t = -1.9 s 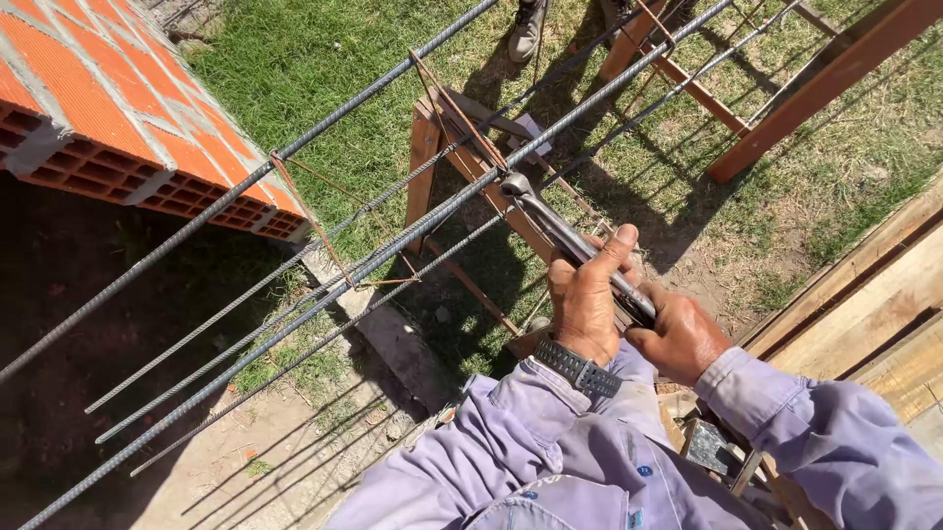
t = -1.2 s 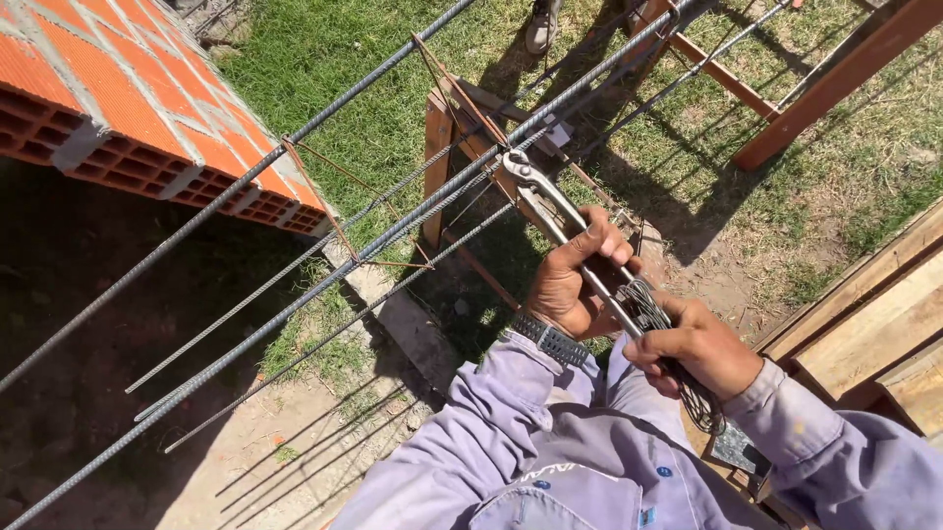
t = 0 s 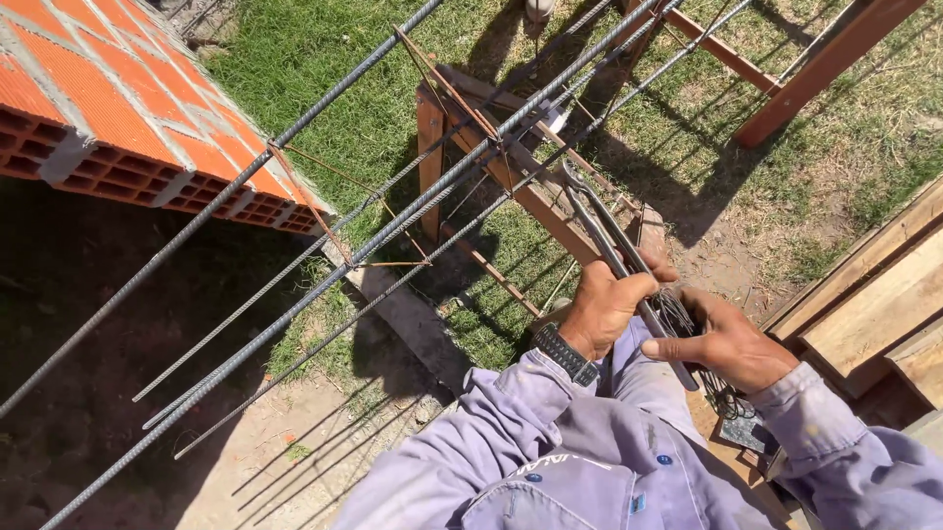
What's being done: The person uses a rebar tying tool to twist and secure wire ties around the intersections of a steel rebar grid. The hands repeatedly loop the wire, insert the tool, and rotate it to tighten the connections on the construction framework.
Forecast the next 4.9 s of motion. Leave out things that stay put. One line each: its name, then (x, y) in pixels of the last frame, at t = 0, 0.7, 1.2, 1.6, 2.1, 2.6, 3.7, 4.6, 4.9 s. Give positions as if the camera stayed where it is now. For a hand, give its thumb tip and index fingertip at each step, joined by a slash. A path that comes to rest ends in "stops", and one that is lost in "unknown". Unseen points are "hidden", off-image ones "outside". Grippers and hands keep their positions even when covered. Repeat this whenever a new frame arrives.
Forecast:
steel tying pincers: (619, 258) (902, 126) (907, 35) outside (773, 108) (785, 30) hidden hidden hidden
bundle of tie wire: (690, 336) (624, 317) (676, 204) (655, 212) (632, 220) (614, 227) (593, 184) (659, 96) hidden
left hand: (655, 285)/(658, 267) (617, 216)/(631, 254) (664, 131)/(668, 181) (722, 118)/(702, 148) (734, 160)/(694, 202) (604, 213)/(610, 243) (579, 170)/(592, 176) (631, 70)/(625, 46) (646, 31)/(633, 19)
right hand: (645, 350)/(642, 259) (880, 168)/(893, 123) (881, 27)/(867, 26) outside/(775, 18) (783, 142)/(811, 137) (745, 53)/(748, 45) (656, 17)/outside (643, 12)/(639, 4) (644, 12)/(645, 0)

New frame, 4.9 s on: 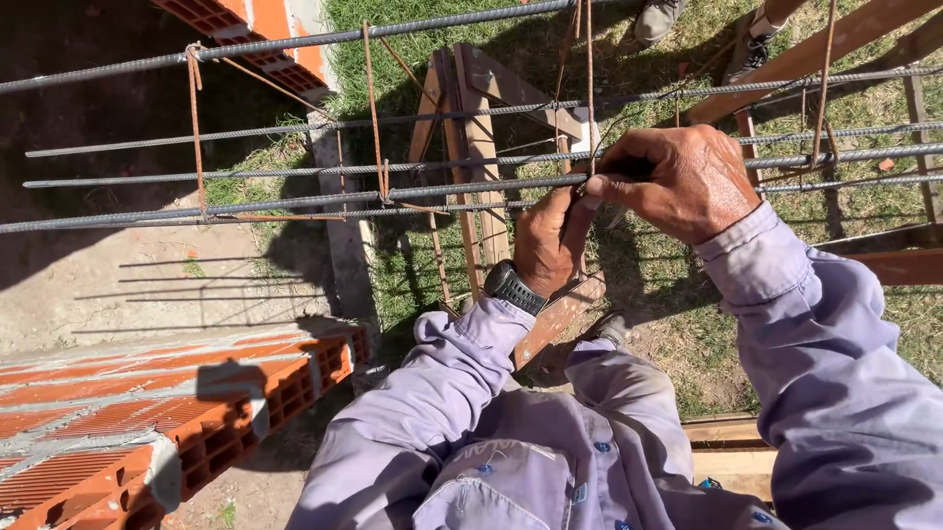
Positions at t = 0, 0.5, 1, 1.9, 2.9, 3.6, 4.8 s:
bundle of tie wire: hidden hidden hidden hidden hidden (589, 257) (559, 332)
left hand: (594, 191)/(597, 169) (592, 190)/(589, 186) (595, 192)/(589, 176) (591, 191)/(581, 189) (597, 193)/(580, 199) (616, 251)/(564, 193) (577, 214)/(560, 234)
right hand: (590, 181)/(604, 168) (622, 138)/(608, 117) (605, 215)/(614, 203) (582, 163)/(598, 169) (587, 196)/(595, 181) (578, 178)/(605, 182) (593, 182)/(618, 143)

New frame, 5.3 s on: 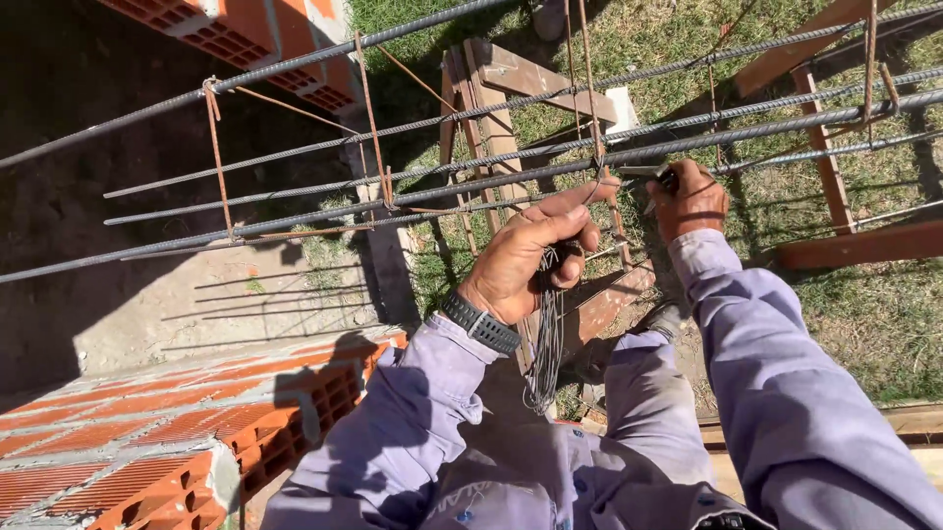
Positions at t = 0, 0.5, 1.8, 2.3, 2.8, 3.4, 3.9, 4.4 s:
steel tying pincers: (660, 177) (934, 294) (613, 284) (608, 304) (623, 266) (620, 226) (626, 290) (628, 305)
bundle of tie wire: (547, 324) (538, 314) (550, 315) (553, 319) (554, 315) hidden hidden (637, 369)
left hand: (585, 213)/(611, 193) (569, 213)/(603, 187) (585, 206)/(605, 194) (589, 203)/(604, 200) (552, 214)/(565, 211) (661, 223)/(627, 225) (639, 235)/(626, 259) (673, 282)/(643, 278)
right hand: (650, 183)/(669, 170) (754, 305)/(751, 311) (604, 304)/(598, 267) (599, 305)/(577, 303) (600, 296)/(612, 309) (599, 335)/(633, 282) (608, 377)/(624, 370) (608, 422)/(623, 405)

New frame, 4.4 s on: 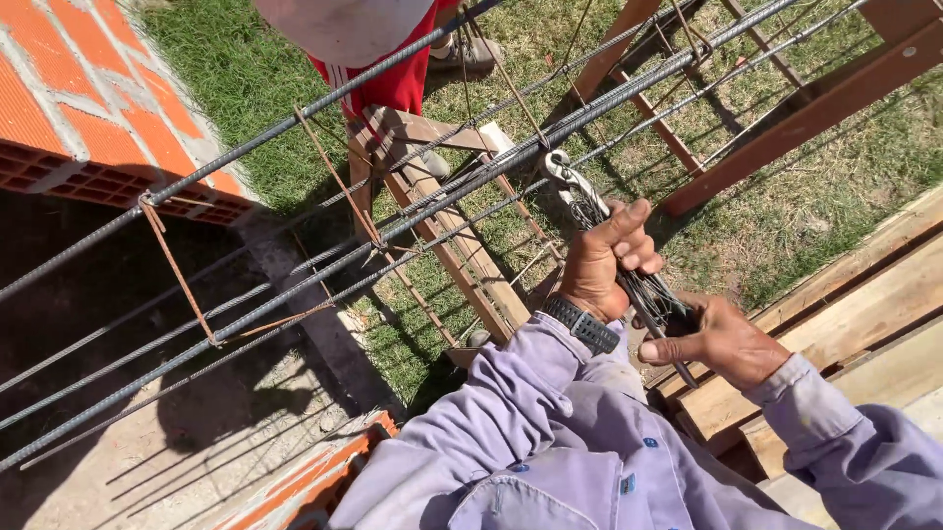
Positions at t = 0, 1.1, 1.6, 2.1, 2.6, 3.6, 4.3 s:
steel tying pincers: (613, 247) (628, 244) (706, 278) outside outside hidden hidden
bundle of tie wire: (648, 287) (660, 253) (654, 297) (734, 201) (749, 184) (711, 299) (813, 204)
left hand: (646, 205)/(617, 219) (633, 212)/(649, 209) (708, 249)/(709, 245) (736, 181)/(736, 197) (783, 154)/(751, 168) (708, 305)/(709, 298) (784, 153)/(785, 179)
right hand: (639, 352)/(642, 335) (714, 301)/(731, 284) (700, 370)/(690, 342) outside outside (783, 239)/(779, 224) (841, 122)/(833, 143)

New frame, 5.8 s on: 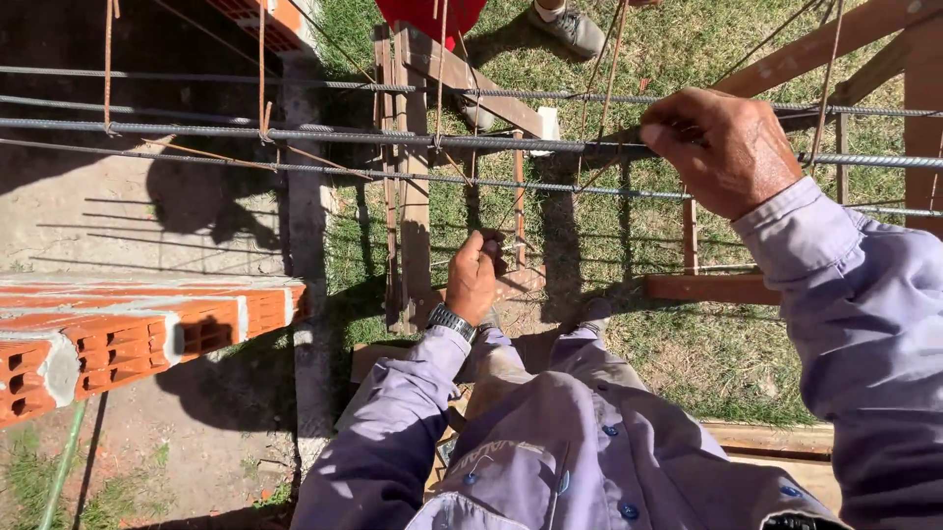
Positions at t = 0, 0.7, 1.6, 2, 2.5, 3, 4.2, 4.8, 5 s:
left hand: (486, 251)/(494, 247) (612, 169)/(611, 161) (604, 159)/(604, 135) (602, 159)/(607, 137) (599, 167)/(601, 155) (614, 171)/(599, 155) (607, 161)/(608, 159) (600, 169)/(603, 156) (603, 167)/(606, 164)
right hand: (648, 129)/(647, 123) (622, 138)/(617, 136) (619, 94)/(626, 98) (632, 91)/(646, 94) (617, 196)/(612, 189) (625, 162)/(646, 155) (651, 128)/(633, 131) (608, 163)/(615, 159) (594, 160)/(616, 153)

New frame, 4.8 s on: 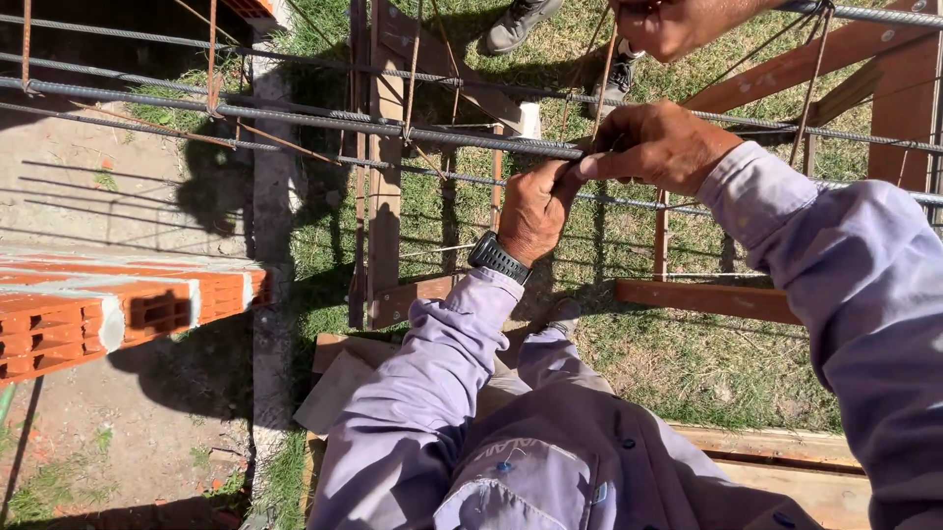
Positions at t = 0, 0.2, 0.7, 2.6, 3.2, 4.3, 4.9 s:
steel tying pincers: hidden hidden hidden outside (597, 307) (577, 280) (590, 230)
bundle of tie wire: hidden hidden hidden (548, 301) (541, 320) (545, 300) (565, 219)
left hand: (578, 174)/(582, 160) (581, 172)/(584, 168) (598, 217)/(579, 166) (584, 185)/(605, 165) (579, 186)/(602, 165) (575, 188)/(582, 188) (642, 234)/(605, 216)
right hand: (586, 169)/(594, 164) (572, 165)/(595, 158) (602, 149)/(612, 151) (880, 305)/(890, 297) (599, 383)/(592, 333) (521, 365)/(539, 352) (572, 290)/(580, 275)

